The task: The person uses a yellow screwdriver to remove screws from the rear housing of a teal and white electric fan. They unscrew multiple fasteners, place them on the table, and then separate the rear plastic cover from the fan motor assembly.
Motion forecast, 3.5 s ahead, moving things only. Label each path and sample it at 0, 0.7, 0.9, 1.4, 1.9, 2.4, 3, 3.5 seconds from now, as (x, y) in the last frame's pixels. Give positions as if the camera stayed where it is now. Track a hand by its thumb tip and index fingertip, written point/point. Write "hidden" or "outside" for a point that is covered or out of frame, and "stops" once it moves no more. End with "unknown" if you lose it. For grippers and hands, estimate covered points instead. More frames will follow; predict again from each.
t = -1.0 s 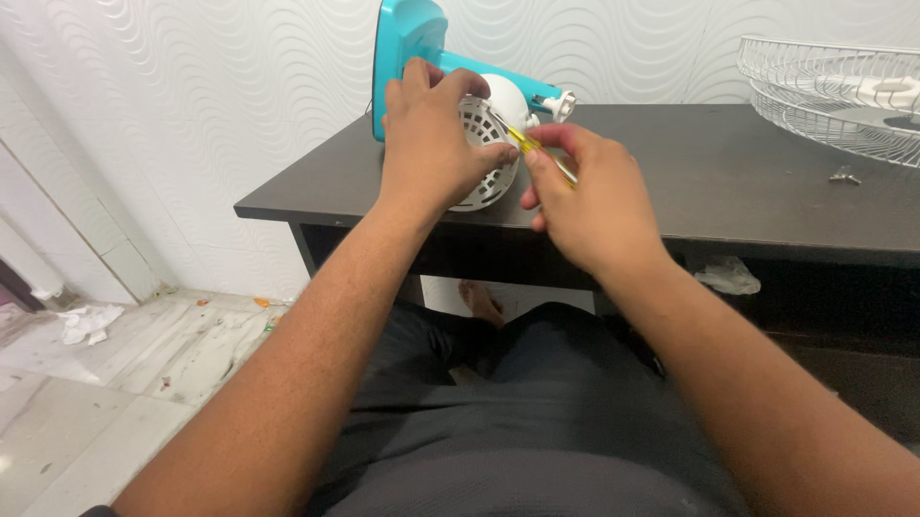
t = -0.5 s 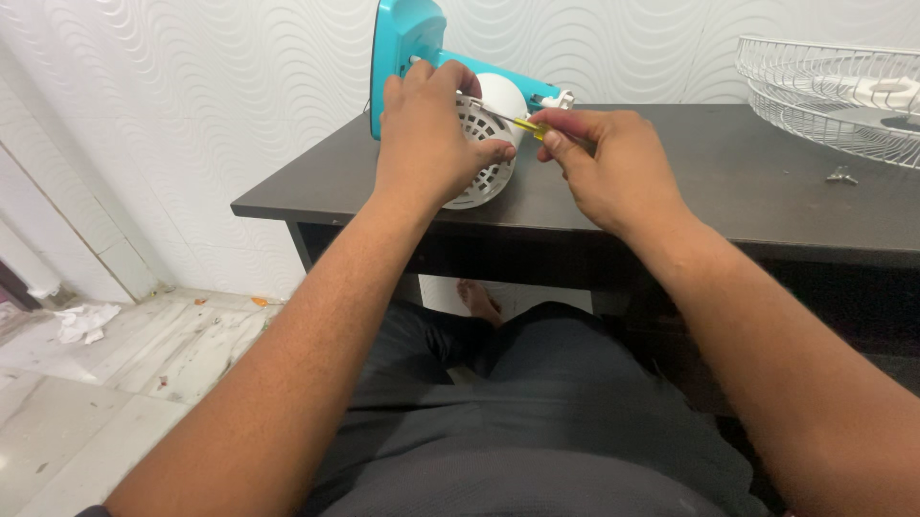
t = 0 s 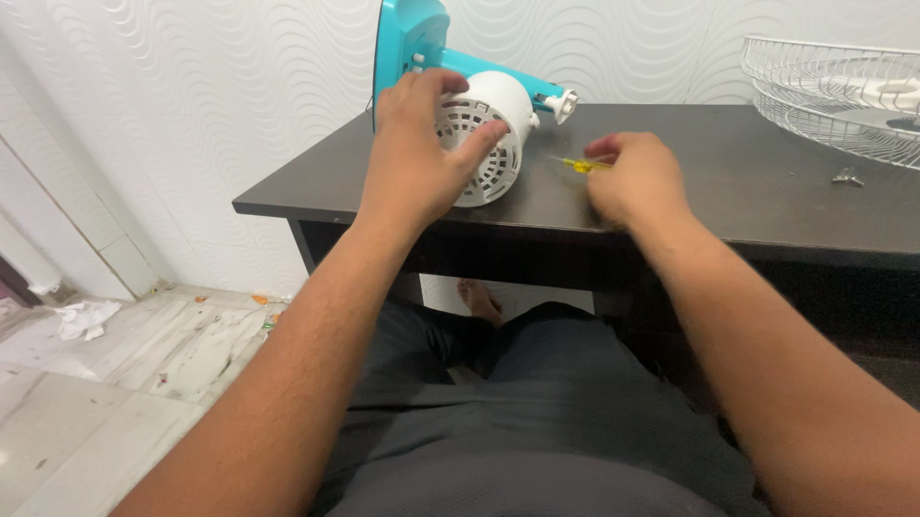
round white slotted motor cover: (474, 151) (482, 149) (495, 147) (497, 150) (506, 157) (519, 167) (527, 167) (534, 161)
left hand: (498, 134)/(457, 91) (451, 138)/(438, 122) (462, 138)/(447, 123) (465, 151)/(452, 127) (471, 157)/(461, 134) (479, 172)/(475, 152) (484, 179)/(477, 158) (457, 141)/(480, 169)
right hand: (595, 173)/(591, 149) (465, 185)/(538, 113) (471, 188)/(541, 101) (488, 184)/(545, 110) (504, 166)/(546, 110) (523, 161)/(546, 129) (547, 135)/(544, 121) (564, 124)/(556, 117)

